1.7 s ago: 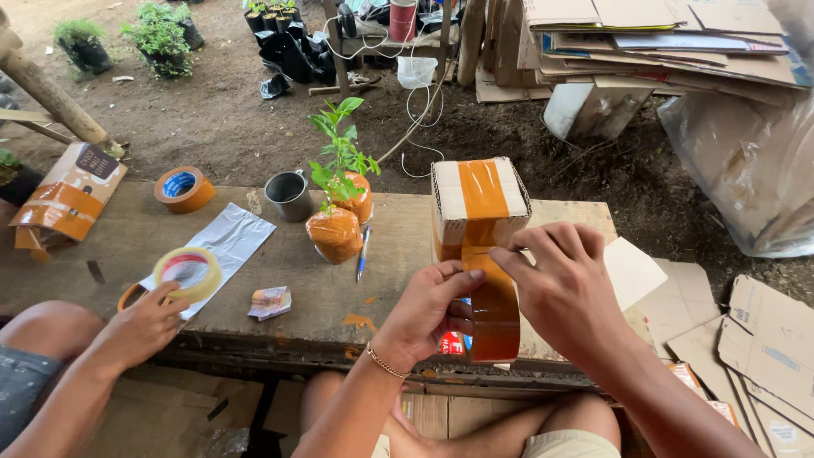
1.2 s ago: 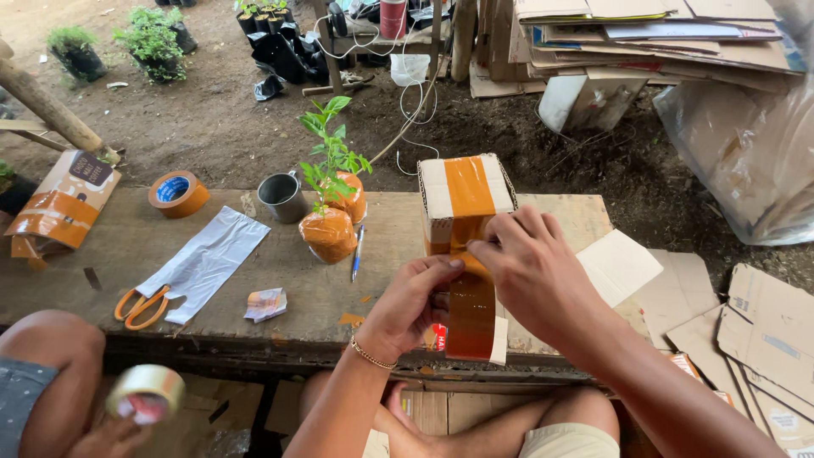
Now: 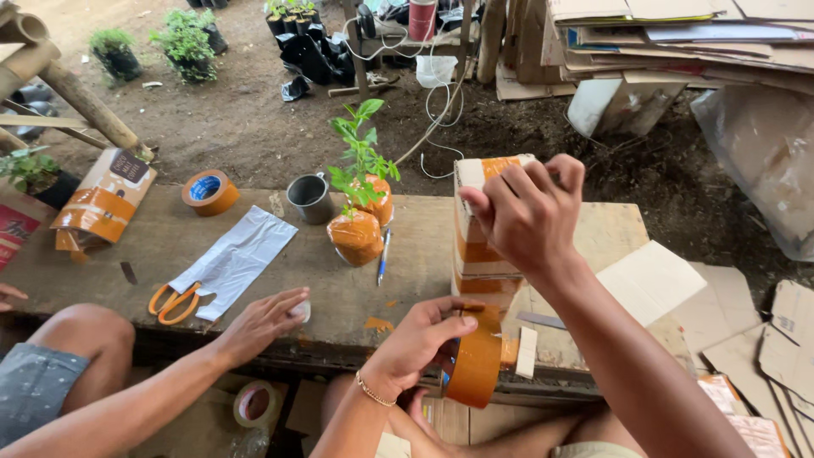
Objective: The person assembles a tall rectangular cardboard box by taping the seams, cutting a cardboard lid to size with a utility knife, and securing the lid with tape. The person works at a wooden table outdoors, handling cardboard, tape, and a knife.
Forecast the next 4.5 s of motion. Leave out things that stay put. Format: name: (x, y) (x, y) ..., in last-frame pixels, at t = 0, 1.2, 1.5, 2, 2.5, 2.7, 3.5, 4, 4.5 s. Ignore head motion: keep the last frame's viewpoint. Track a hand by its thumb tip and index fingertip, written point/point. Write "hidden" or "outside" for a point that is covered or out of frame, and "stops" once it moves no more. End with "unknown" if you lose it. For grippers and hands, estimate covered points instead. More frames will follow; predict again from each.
orange packing tape roll: (472, 364) (529, 259) (529, 165) (511, 135) (540, 139) (543, 139) (550, 145) (555, 149) (556, 149)
left hand: (471, 321)/(485, 309) (467, 229)/(481, 229) (451, 180)/(475, 183) (441, 164)/(455, 165) (413, 171)/(421, 182) (435, 175)/(435, 191) (463, 175)/(466, 194) (466, 175)/(478, 196) (475, 200)/(473, 225)
right hand: (463, 179)/(500, 204) (555, 305)/(560, 240) (582, 195)/(529, 115) (535, 90)/(498, 75) (484, 98)/(494, 88) (483, 103)/(491, 93) (489, 110)/(499, 103) (493, 113)/(510, 107) (501, 110)/(512, 108)

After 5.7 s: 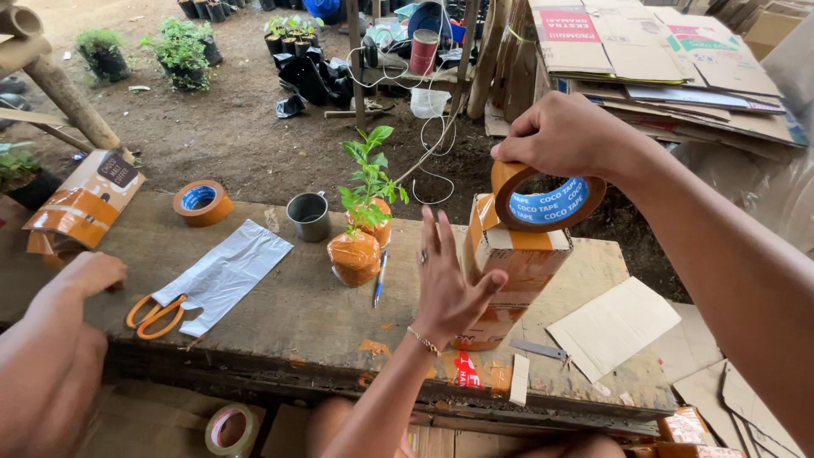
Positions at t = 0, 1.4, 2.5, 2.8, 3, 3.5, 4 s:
orange packing tape roll: (548, 193) (602, 218) (616, 238) (620, 239) (622, 241) (626, 274) (589, 303)
left hand: (511, 275)/(442, 210) (531, 282)/(546, 145) (566, 292)/(552, 139) (566, 290)/(568, 149) (562, 290)/(572, 156) (550, 287)/(567, 164) (545, 286)/(575, 178)
right hand: (499, 154)/(511, 153) (559, 166)/(563, 202) (584, 190)/(575, 214) (583, 188)/(580, 217) (584, 191)/(582, 223) (583, 231)/(582, 257) (569, 261)/(567, 285)

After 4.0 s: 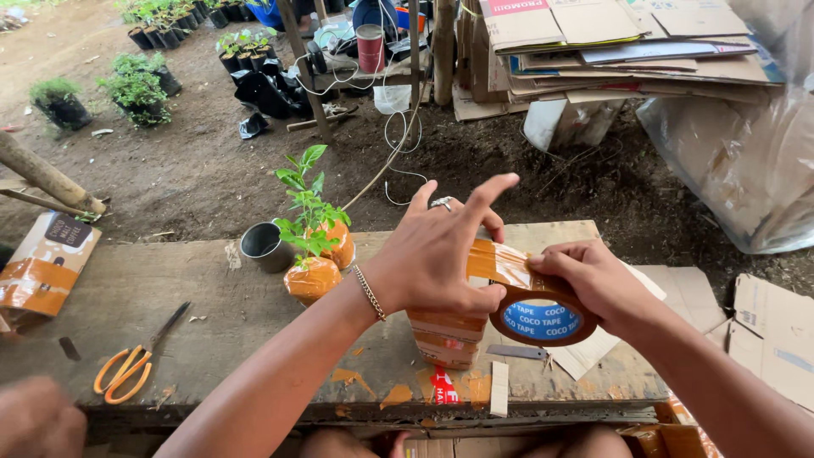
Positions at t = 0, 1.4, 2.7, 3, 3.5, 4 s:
orange packing tape roll: (543, 309) (483, 353) (473, 370) (478, 368) (478, 368) (489, 364)
tall taped cardboard box: (452, 295) (468, 272) (460, 272) (460, 270) (469, 269) (469, 269)
utility knife blade: (516, 352) (516, 352) (516, 352) (516, 352) (513, 343) (525, 298)
left hand: (495, 297)/(509, 176) (459, 290)/(514, 267) (546, 287)/(509, 223) (542, 280)/(506, 230) (436, 292)/(408, 269) (479, 328)/(455, 303)
right hand: (532, 256)/(534, 281) (490, 320)/(470, 312) (458, 369)/(480, 375) (519, 358)/(516, 343) (530, 344)/(531, 340) (557, 312)/(544, 297)

